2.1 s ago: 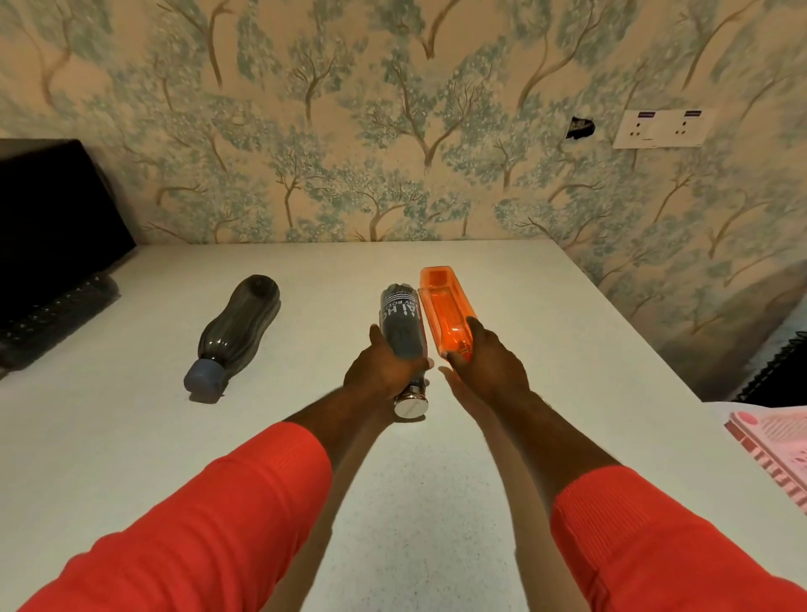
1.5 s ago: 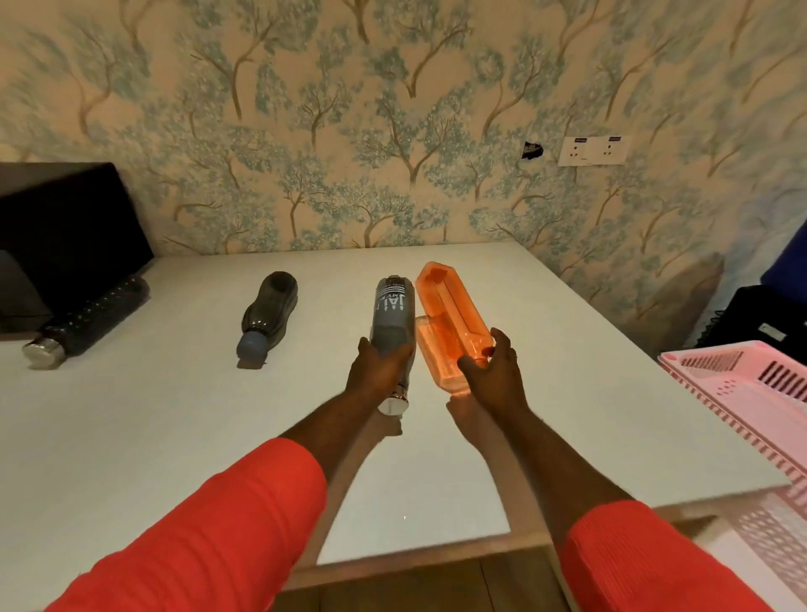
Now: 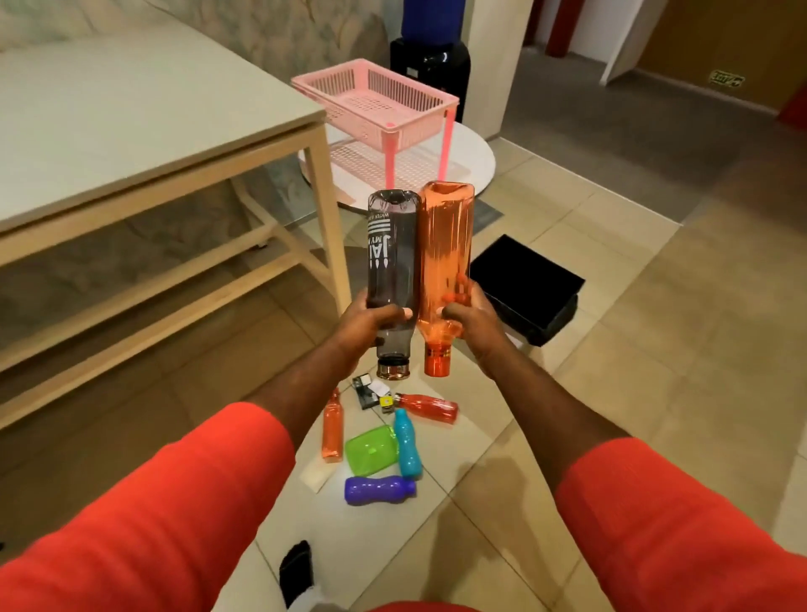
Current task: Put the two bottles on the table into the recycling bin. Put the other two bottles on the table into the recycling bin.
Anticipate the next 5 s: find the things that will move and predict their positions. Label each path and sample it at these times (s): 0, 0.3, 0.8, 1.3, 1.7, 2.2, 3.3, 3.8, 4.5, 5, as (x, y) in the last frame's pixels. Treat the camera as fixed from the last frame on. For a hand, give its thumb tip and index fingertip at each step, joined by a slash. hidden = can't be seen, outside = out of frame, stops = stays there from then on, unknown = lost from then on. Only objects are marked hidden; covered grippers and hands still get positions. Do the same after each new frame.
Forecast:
grey bottle with white lettering and steel cap: (393, 278) (476, 276) (550, 247) (549, 235) (537, 258) (514, 298) (562, 243) hidden hidden hidden
orange square bottle: (444, 271) (512, 273) (570, 267) (550, 265) (534, 293) (517, 330) (511, 311) (511, 311) hidden hidden
left hand: (411, 314)/(392, 293) (494, 312)/(474, 288) (568, 254)/(551, 252) (562, 230)/(546, 239) (546, 249)/(532, 267) (525, 297)/(510, 304) (563, 247)/(525, 242) (558, 266)/(511, 257) (479, 349)/(413, 336) (272, 364)/(174, 360)
right hand: (438, 307)/(452, 277) (529, 296)/(537, 274) (589, 266)/(593, 254) (577, 237)/(578, 242) (552, 258)/(553, 266) (525, 295)/(527, 305) (565, 247)/(559, 237) (564, 260)/(553, 238) (489, 328)/(465, 281) (296, 332)/(269, 281)

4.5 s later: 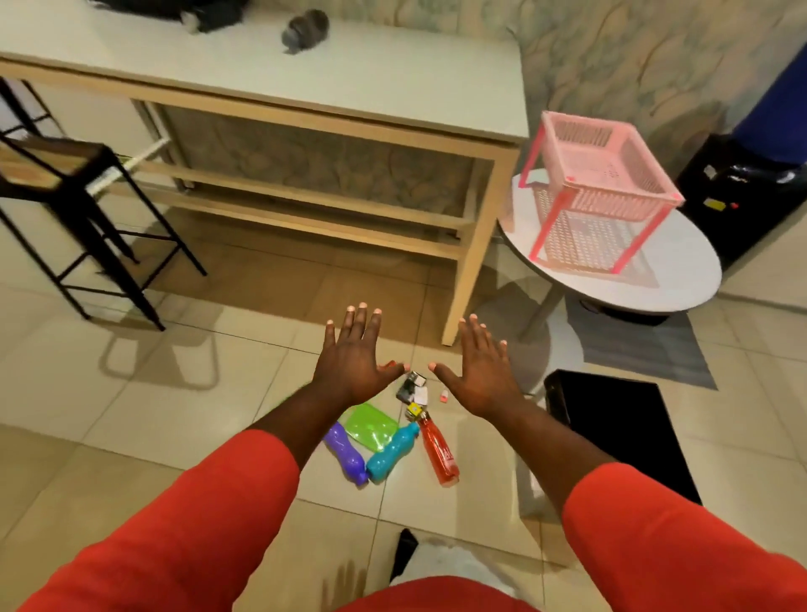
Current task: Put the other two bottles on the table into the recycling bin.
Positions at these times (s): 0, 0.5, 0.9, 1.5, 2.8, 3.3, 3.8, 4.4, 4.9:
dark textured bottle with steel cap: (214, 15) (214, 15) (214, 15) (214, 15) outside (223, 11) (223, 1) (205, 8) (161, 35)
smoky curvy bottle with blue-grey cap: (305, 30) (305, 30) (305, 30) (305, 30) (314, 37) (315, 42) (304, 41) (293, 54) (254, 83)
left hand: (401, 357)/(369, 302) (278, 233)/(243, 189) (223, 149)/(192, 110) (219, 57)/(203, 18) (221, 9)/outside (233, 20)/(218, 17) (234, 9)/(223, 10) (213, 19)/(206, 22) (166, 58)/(163, 39)
right hand: (429, 356)/(459, 312) (316, 236)/(339, 201) (251, 155)/(274, 123) (232, 59)/(256, 34) (290, 16)/(310, 3) (292, 23)/(317, 11) (283, 24)/(307, 17) (266, 39)/(306, 21) (224, 79)/(263, 48)

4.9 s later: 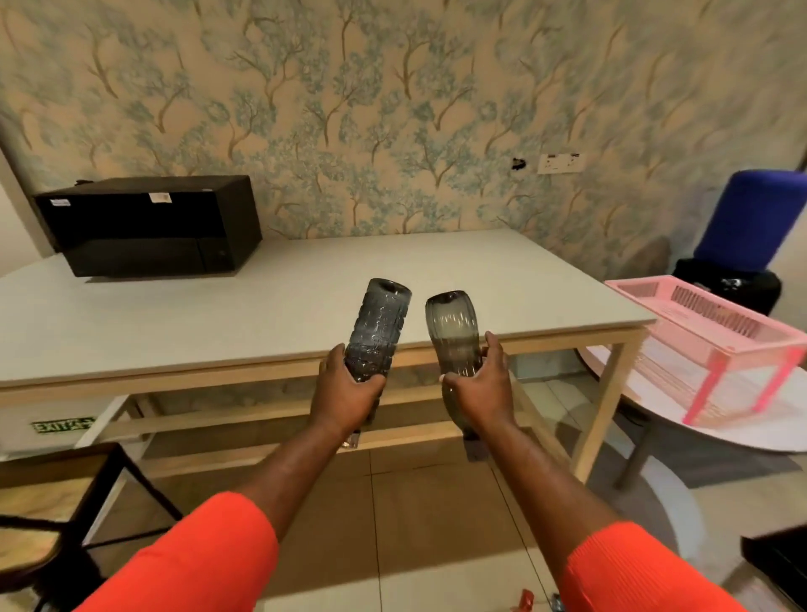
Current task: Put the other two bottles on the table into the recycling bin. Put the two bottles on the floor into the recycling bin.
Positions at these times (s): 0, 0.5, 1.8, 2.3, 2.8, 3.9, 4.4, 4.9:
dark textured bottle with steel cap: (373, 353) (530, 544) outside outside outside hidden outside hidden
smoky curvy bottle with blue-grey cap: (459, 366) (628, 558) outside outside outside hidden hidden hidden
left hand: (385, 379)/(361, 352) (549, 611)/(509, 530) outside outside outside outside outside outside
right hand: (447, 379)/(489, 333) (627, 599)/(684, 526) outside outside outside outside outside outside

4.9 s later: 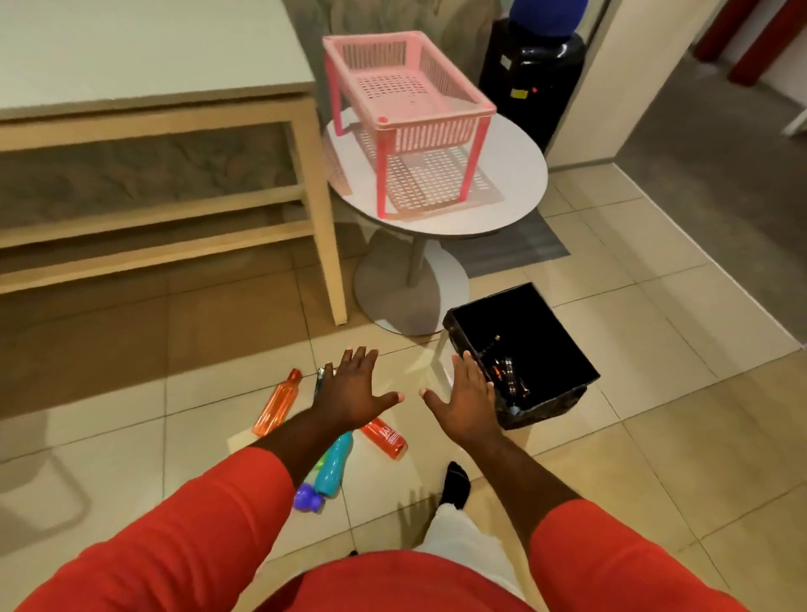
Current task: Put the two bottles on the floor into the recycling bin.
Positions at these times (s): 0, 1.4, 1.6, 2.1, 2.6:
teal curvy bottle: (334, 463) (334, 463) (334, 463) (338, 446) (343, 439)
red bottle with steel cap: (382, 435) (382, 435) (382, 435) (371, 422) (378, 425)
left hand: (399, 392)/(370, 347) (342, 438)/(318, 422) (345, 446)/(322, 433) (346, 460)/(324, 447) (352, 451)/(336, 445)
right hand: (421, 388)/(455, 354) (352, 419)/(365, 394) (356, 429)/(368, 406) (369, 436)/(375, 412) (370, 434)/(384, 408)

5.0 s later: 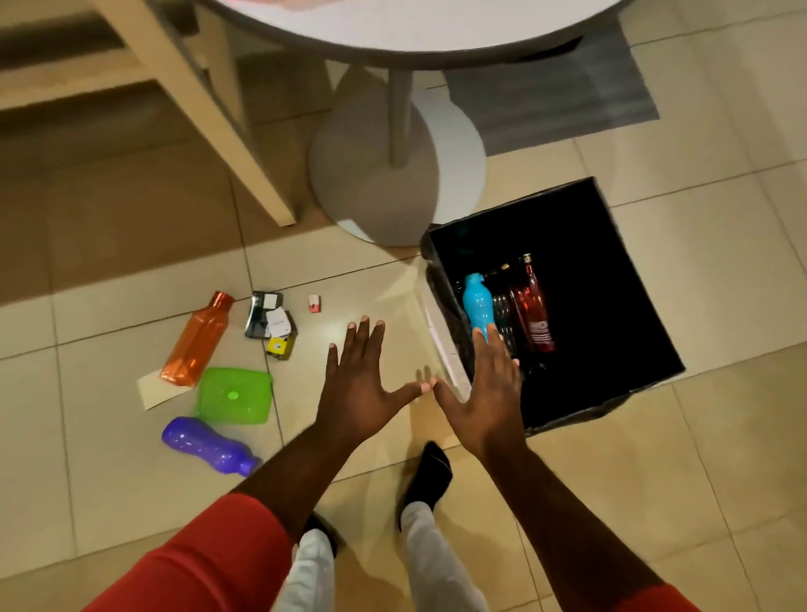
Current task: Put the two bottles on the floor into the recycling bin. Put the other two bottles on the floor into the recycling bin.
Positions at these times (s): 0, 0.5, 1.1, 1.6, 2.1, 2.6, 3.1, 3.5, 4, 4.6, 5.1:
purple curvy bottle: (209, 447) (209, 447) (209, 447) (209, 447) (198, 446) (173, 448) (95, 466) (131, 467) (287, 363) (508, 295) (488, 326)
orange square bottle: (197, 339) (197, 339) (197, 339) (197, 339) (193, 340) (171, 351) (103, 396) (150, 403) (333, 342) (580, 287) (547, 340)
left hand: (418, 382)/(369, 321) (228, 428)/(180, 373) (107, 430)/(70, 409) (185, 408)/(140, 419) (214, 438)/(168, 456) (185, 441)/(163, 452) (102, 469)/(76, 465) (141, 481)/(97, 462) (307, 382)/(270, 351) (538, 299)/(497, 264) (498, 346)/(452, 293)
right hand: (428, 378)/(474, 330) (240, 424)/(283, 357) (137, 418)/(154, 359) (189, 382)/(176, 345) (203, 359)/(173, 341) (183, 363)/(156, 343) (111, 421)/(117, 374) (134, 436)/(179, 382) (326, 355)/(379, 314) (569, 288)/(611, 271) (525, 332)/(566, 298)

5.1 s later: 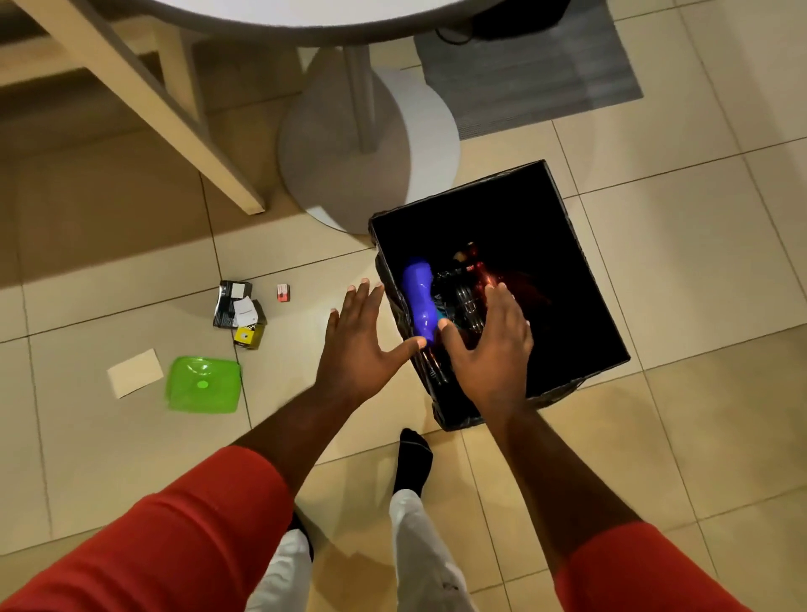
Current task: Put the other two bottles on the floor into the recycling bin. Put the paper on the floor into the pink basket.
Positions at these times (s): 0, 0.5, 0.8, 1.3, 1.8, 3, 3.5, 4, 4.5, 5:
orange square bottle: (465, 331) (430, 383) hidden hidden hidden hidden hidden hidden hidden hidden
small white paper tag: (245, 312) (245, 312) (245, 312) (245, 312) (245, 312) (227, 319) (173, 344) (130, 385) (130, 381) (120, 376)
left hand: (419, 336)/(377, 283) (305, 384)/(253, 326) (185, 436)/(134, 380) (88, 455)/(47, 411) (161, 364)/(130, 341) (210, 327)/(206, 322) (156, 351)/(160, 353) (120, 393)/(123, 394) (123, 390)/(124, 391) (111, 385)/(111, 386)
right hand: (448, 322)/(494, 287) (320, 369)/(365, 310) (198, 424)/(238, 354) (105, 440)/(148, 376) (166, 364)/(202, 323) (236, 321)/(240, 306) (177, 345)/(179, 331) (144, 362)/(143, 350) (148, 371)/(146, 361) (139, 368)/(136, 361)

